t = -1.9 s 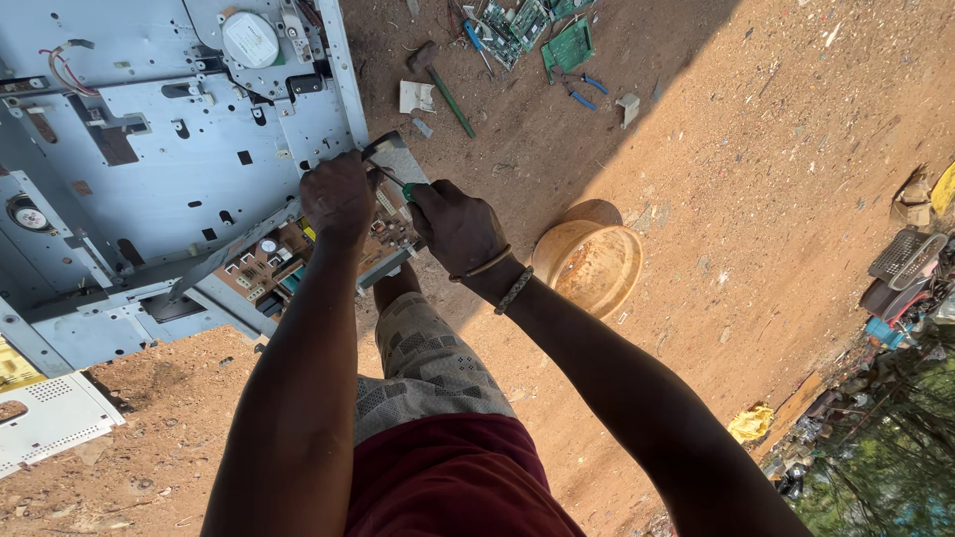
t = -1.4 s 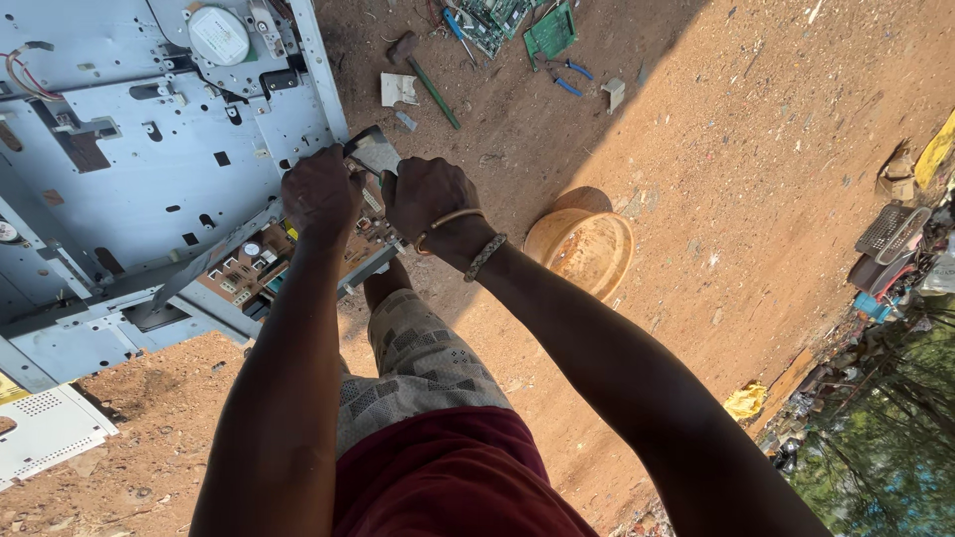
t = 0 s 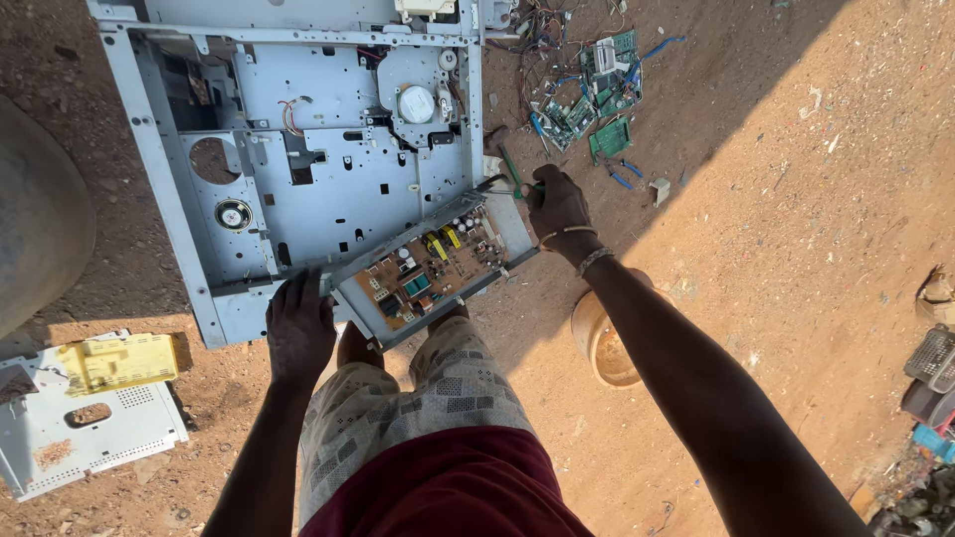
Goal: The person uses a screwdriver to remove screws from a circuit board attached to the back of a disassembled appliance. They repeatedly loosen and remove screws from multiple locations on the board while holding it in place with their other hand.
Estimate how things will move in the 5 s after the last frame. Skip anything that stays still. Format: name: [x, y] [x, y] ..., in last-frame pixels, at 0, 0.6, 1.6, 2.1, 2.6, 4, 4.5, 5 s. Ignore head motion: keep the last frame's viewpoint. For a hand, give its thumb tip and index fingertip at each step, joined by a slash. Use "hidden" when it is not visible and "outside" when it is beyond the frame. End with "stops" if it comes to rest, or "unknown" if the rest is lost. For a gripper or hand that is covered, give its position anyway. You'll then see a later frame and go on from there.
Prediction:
green-handled screwdriver: [515, 192] [499, 183] [522, 202] [525, 199] [529, 196] [510, 192] [506, 184] [495, 201]
left hand: [329, 302]/[315, 270] [229, 449]/[197, 427] [241, 449]/[220, 433] [243, 446]/[222, 431] [244, 438]/[226, 427] [252, 434]/[237, 420] stops
right hand: [526, 191]/[540, 178] [490, 206]/[510, 201] [522, 197]/[534, 199] [525, 195]/[538, 198] [524, 198]/[539, 202] [509, 203]/[517, 182] [507, 204]/[514, 196] [509, 222]/[509, 210]

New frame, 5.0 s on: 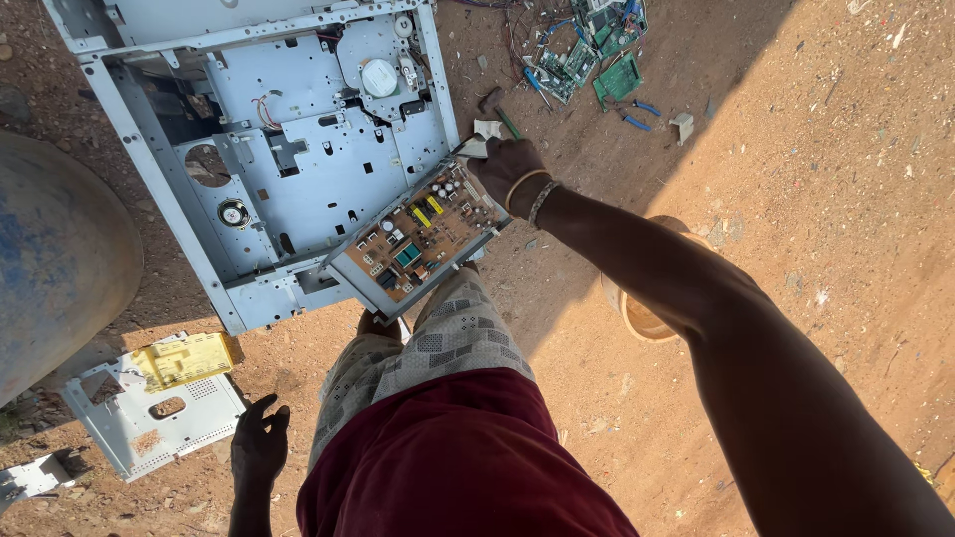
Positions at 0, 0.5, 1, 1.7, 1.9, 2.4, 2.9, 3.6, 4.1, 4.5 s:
green-handled screwdriver: [472, 157] [471, 155] [472, 150] [474, 143] [473, 141] [457, 113] [469, 131] [461, 134] [476, 135] [463, 135]
left hand: [285, 410]/[271, 398] [287, 407]/[272, 397] [291, 414]/[277, 406] [333, 379]/[317, 370] [359, 375]/[343, 367] [435, 378]/[419, 377] [419, 394]/[406, 392] [259, 431]/[244, 422] [279, 451]/[265, 443] [269, 442]/[256, 435]
right hand: [490, 175]/[488, 163] [486, 156]/[491, 155] [491, 157]/[493, 156] [495, 164]/[502, 156] [497, 167]/[500, 165] [487, 127]/[487, 121] [485, 126]/[483, 118] [473, 139]/[488, 137] [493, 151]/[496, 144] [480, 146]/[486, 141]

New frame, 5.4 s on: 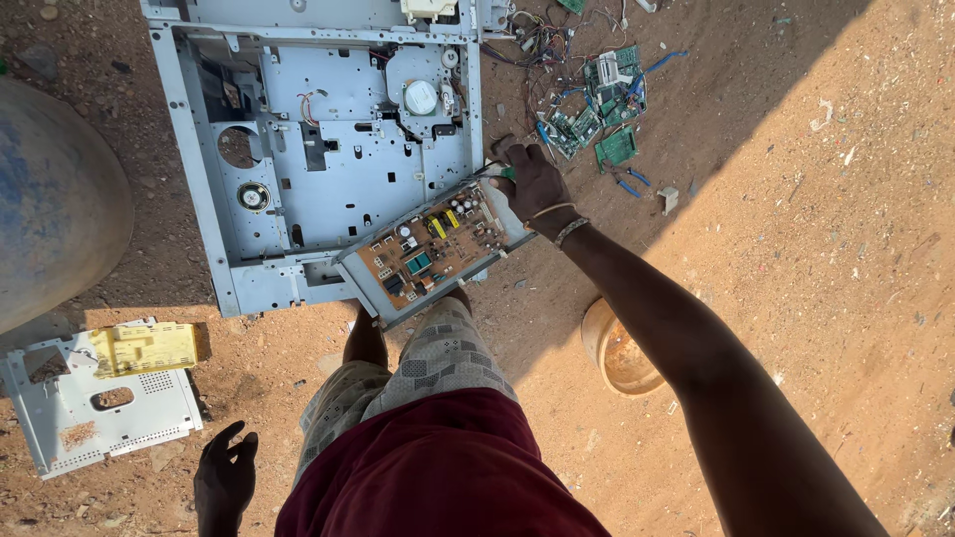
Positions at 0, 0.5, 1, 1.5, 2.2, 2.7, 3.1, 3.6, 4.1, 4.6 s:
green-handled screwdriver: [503, 173] [505, 162] [509, 173] [506, 175] [573, 194] [516, 163] [517, 158] [502, 147] [523, 165] [521, 217]
left hand: [252, 433]/[238, 425] [254, 432]/[238, 425] [256, 432]/[241, 423] [253, 430]/[237, 421] [253, 435]/[239, 426] [257, 442]/[234, 428] [294, 436]/[267, 427] [281, 458]/[262, 449] [274, 452]/[256, 443] [462, 182]/[465, 169]
right hand: [501, 179]/[509, 157] [516, 176]/[516, 155] [511, 181]/[518, 166] [512, 178]/[519, 163] [580, 237]/[581, 220] [477, 184]/[485, 182] [483, 180]/[485, 183] [463, 176]/[475, 174] [490, 187]/[504, 197] [495, 232]/[504, 239]

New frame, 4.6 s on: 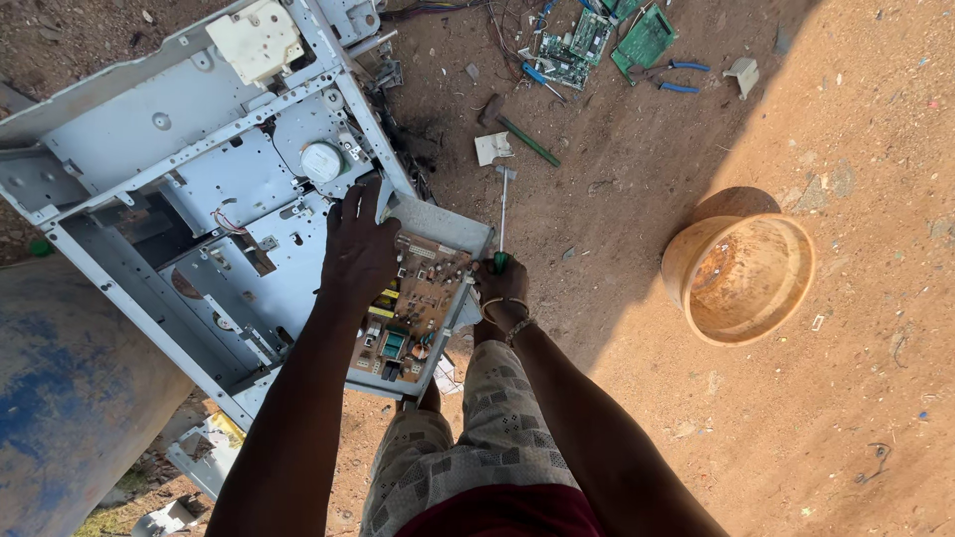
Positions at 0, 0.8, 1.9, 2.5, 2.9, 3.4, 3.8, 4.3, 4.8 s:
green-handled screwdriver: [501, 239] [475, 243] [476, 248] [472, 246] [461, 254] [446, 265] [493, 226] [517, 345] [478, 374]
brown circuit board in metal tray: [409, 306] [408, 307] [419, 304] [420, 298] [429, 312] [413, 314] [401, 289] [392, 307] [403, 297]
left hand: [391, 251]/[392, 233] [378, 242]/[374, 238] [377, 236]/[381, 231] [373, 242]/[364, 246] [461, 173]/[453, 178] [424, 244]/[382, 224] [352, 334]/[345, 296] [339, 335]/[335, 321] [341, 335]/[329, 335]
right hand: [475, 265]/[487, 270] [462, 278]/[477, 283] [466, 270]/[480, 275] [465, 270]/[478, 276] [459, 282]/[472, 288] [446, 295]/[456, 296] [473, 254]/[483, 264] [506, 374]/[527, 363] [477, 394]/[488, 375]

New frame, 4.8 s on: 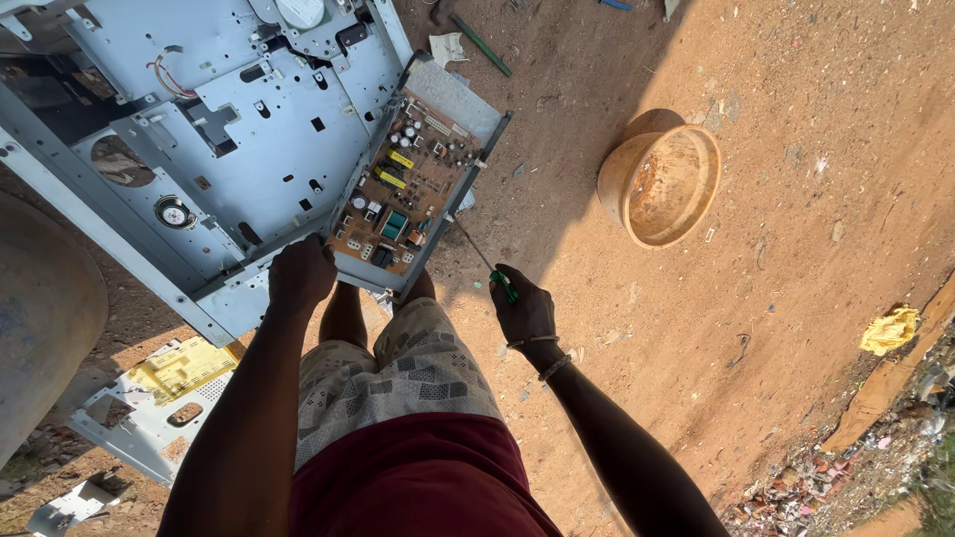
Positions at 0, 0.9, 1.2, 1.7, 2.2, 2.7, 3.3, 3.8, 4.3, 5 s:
green-handled screwdriver: [488, 264] [479, 265] [482, 266] [477, 264] [468, 245] [465, 227] [464, 199] [447, 197] stops
brown circuit board in metal tray: [413, 185] [408, 177] [409, 177] [403, 179] [406, 181] [397, 179] [384, 162] stops
left hand: [329, 248]/[315, 249] [328, 250]/[318, 252] [327, 250]/[318, 252] [321, 253]/[314, 253] [329, 263]/[323, 262] [339, 266]/[337, 269] [357, 260]/[353, 264] [257, 337]/[253, 351] [220, 384]/[226, 407] [219, 397]/[225, 410]
right hand: [490, 281]/[496, 266] [483, 279]/[489, 265] [485, 280]/[490, 266] [484, 279]/[487, 263] [474, 252]/[479, 253] [479, 245]/[490, 238] [471, 212]/[478, 206] [463, 214]/[455, 199] [465, 201]/[475, 188] [462, 208]/[467, 196]

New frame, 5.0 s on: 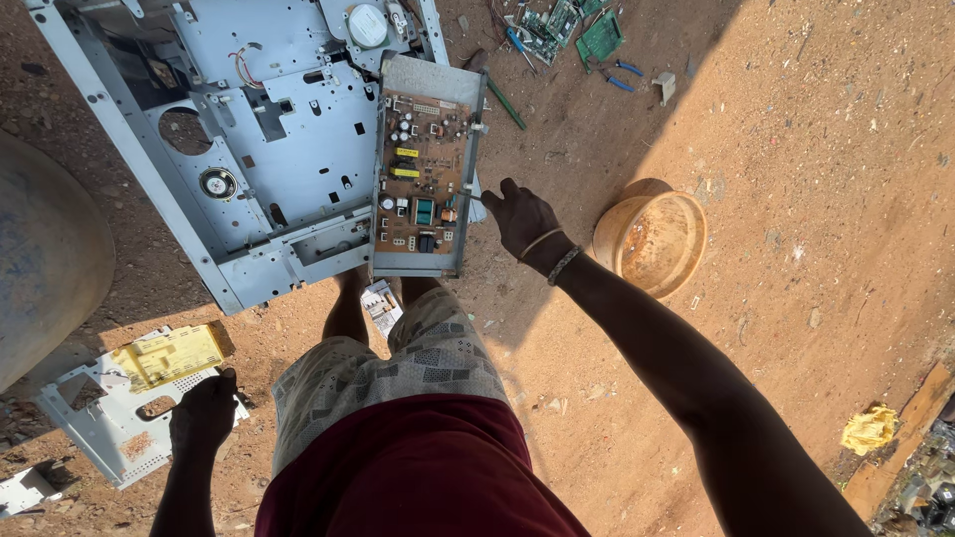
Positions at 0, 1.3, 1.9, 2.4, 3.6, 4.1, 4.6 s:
left hand: [230, 371]/[231, 387] [253, 346]/[252, 357] [259, 359]/[259, 367] [265, 352]/[265, 355] [264, 359]/[265, 359] [265, 363]/[265, 365] [251, 362]/[255, 368]

